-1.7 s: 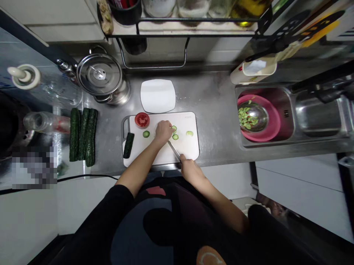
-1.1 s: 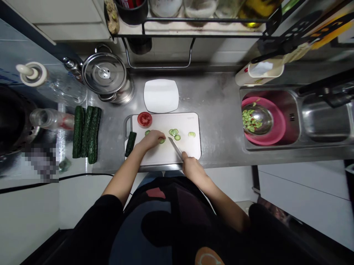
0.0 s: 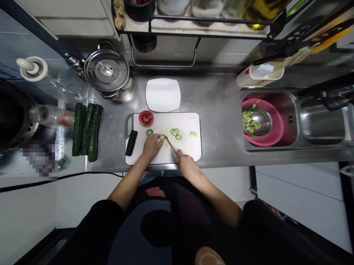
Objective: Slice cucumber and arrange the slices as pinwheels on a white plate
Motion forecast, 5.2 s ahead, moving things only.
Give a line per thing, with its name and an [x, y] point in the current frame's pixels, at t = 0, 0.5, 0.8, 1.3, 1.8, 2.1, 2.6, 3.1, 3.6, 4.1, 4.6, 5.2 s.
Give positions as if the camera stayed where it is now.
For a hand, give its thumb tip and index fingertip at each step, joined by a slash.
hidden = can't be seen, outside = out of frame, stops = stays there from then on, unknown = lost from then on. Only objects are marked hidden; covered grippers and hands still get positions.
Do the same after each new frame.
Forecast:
thin cucumber slice: [162, 137] [163, 137] [163, 137] [162, 137] [162, 136] [163, 137] [156, 135] [149, 132] stops
thin cucumber slice: hidden hidden hidden hidden hidden [176, 131] [176, 131] [176, 131] [164, 136] stops
left hand: [160, 141]/[161, 138] [160, 141]/[161, 138] [160, 141]/[161, 138] [160, 141]/[161, 137] [160, 139]/[161, 136] [162, 138]/[162, 138] [161, 130]/[164, 130] [174, 130]/[174, 131] [160, 137]/[161, 137] [164, 135]/[161, 134] [159, 141]/[162, 138] [161, 140]/[162, 135]
right hand: [184, 163]/[177, 156] [180, 163]/[174, 157] [180, 163]/[173, 157] [180, 163]/[173, 157] [182, 169]/[176, 163] [190, 171]/[183, 164] [190, 169]/[182, 162] [190, 169]/[182, 162] [188, 164]/[182, 158] [186, 162]/[181, 156] [184, 162]/[177, 156] [180, 160]/[174, 155]

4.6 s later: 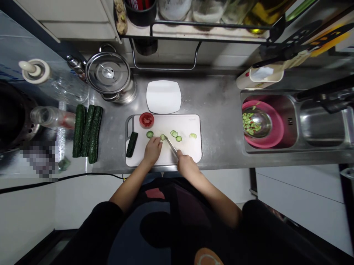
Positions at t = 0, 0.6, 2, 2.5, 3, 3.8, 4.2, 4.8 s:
thin cucumber slice: [163, 137] [163, 137] [164, 137] [157, 136] [150, 134] stops
thin cucumber slice: [175, 134] [175, 134] [175, 134] [175, 134] [174, 133] [166, 137] [163, 137] [163, 138]
left hand: [160, 143]/[162, 139] [161, 142]/[163, 137] [161, 136]/[162, 136] [154, 134]/[156, 134] [172, 135]/[173, 132] [162, 138]/[167, 140] [161, 142]/[161, 138] [160, 141]/[162, 138]
right hand: [184, 164]/[177, 157] [180, 162]/[174, 157] [189, 170]/[183, 163] [190, 167]/[183, 161] [189, 168]/[184, 162] [189, 167]/[184, 160] [187, 165]/[181, 158] [180, 164]/[174, 158]

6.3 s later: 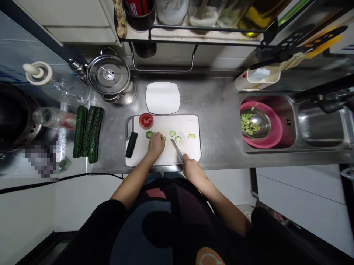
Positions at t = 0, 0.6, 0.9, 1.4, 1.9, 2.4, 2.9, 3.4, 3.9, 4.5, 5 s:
steel kitchen knife with black handle: [179, 151] [177, 151] [179, 151] [181, 150] [176, 149] [173, 150] [172, 150] [171, 150] [174, 153] [180, 152] [179, 154]
thin cucumber slice: [164, 138] [154, 136] [150, 134] [150, 134] [150, 134] [150, 134] [150, 134] [150, 134] [150, 134] hidden hidden
thin cucumber slice: [173, 133] [173, 133] [172, 133] [166, 138] [162, 140] [163, 139] [162, 139] [163, 139] [162, 139] [154, 136] [150, 135]
left hand: [162, 139]/[163, 139] [152, 131]/[153, 128] [171, 134]/[172, 131] [164, 137]/[169, 138] [160, 144]/[161, 141] [160, 142]/[162, 140] [160, 143]/[162, 140] [160, 142]/[161, 139] [161, 142]/[161, 138] [156, 136]/[155, 136] [173, 139]/[176, 135]
right hand: [189, 166]/[183, 161] [187, 166]/[181, 161] [189, 167]/[184, 162] [190, 166]/[185, 161] [186, 165]/[180, 158] [185, 165]/[178, 157] [182, 163]/[175, 158] [182, 163]/[175, 157] [186, 169]/[178, 163] [191, 168]/[185, 161] [190, 171]/[184, 163]

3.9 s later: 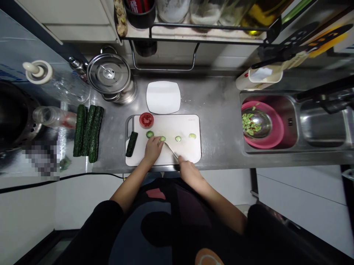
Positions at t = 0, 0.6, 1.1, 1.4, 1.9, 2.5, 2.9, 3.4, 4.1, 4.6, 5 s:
steel kitchen knife with black handle: [174, 153] [180, 151] [179, 154] [180, 154] [179, 151] [175, 149] [173, 149] [172, 149] [178, 156] [195, 133] [196, 133]
thin cucumber slice: [163, 138] [154, 135] [150, 134] stops
thin cucumber slice: [178, 138] [178, 138] [178, 138] [178, 138] [165, 139] stops
left hand: [161, 142]/[162, 138] [156, 135]/[155, 136] [173, 139]/[176, 134] [176, 139]/[179, 140] [164, 139]/[164, 138] stops
right hand: [186, 169]/[179, 163] [191, 168]/[185, 161] [191, 171]/[184, 163] [191, 171]/[184, 165] [189, 167]/[184, 160] [185, 164]/[179, 157] [183, 164]/[176, 158] [183, 163]/[176, 158] [189, 172]/[182, 165] [193, 145]/[194, 133] [193, 145]/[193, 134]

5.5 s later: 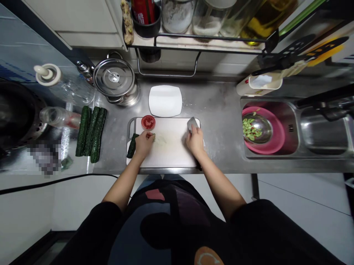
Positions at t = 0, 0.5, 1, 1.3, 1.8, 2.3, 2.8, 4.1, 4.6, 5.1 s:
white square plate: [165, 101] [166, 101] [174, 121] [173, 142] stops
thin cucumber slice: [152, 136] [151, 136] [151, 136] [151, 136] [151, 136] [151, 136] [151, 137] [172, 132] stops
left hand: [154, 136]/[154, 137] [145, 130]/[146, 130] [153, 137]/[154, 137] [157, 151]/[156, 153] [156, 153]/[155, 154] [150, 142]/[150, 141] [151, 138]/[151, 136] [167, 131]/[170, 132] [168, 131]/[171, 133] [167, 135]/[171, 133]
right hand: [189, 133]/[190, 124] [177, 111]/[179, 109] [185, 131]/[190, 133] [187, 152]/[189, 153] [185, 152]/[187, 154] [188, 154]/[190, 149] [188, 154]/[188, 146] [175, 133]/[175, 132] [176, 133]/[173, 133] [172, 140]/[169, 135]

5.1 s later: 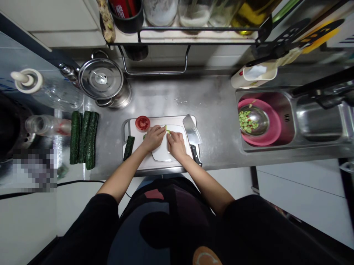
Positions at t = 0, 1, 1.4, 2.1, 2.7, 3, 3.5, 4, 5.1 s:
thin cucumber slice: hidden hidden [147, 138] [146, 139] [164, 143] [168, 134] [168, 132] stops
left hand: [163, 135]/[167, 133] [147, 132]/[151, 127] [144, 141]/[144, 139] [145, 141]/[144, 141] [165, 143]/[162, 142] [162, 138]/[165, 138] [165, 134]/[167, 134] [164, 135]/[167, 134] [165, 137]/[167, 134]
right hand: [168, 140]/[165, 135] [170, 143]/[168, 136] [169, 156]/[164, 150] [168, 153]/[163, 150] [163, 142]/[165, 142] [170, 135]/[170, 135] [172, 128]/[170, 130] [172, 129]/[169, 130] [171, 135]/[167, 130]

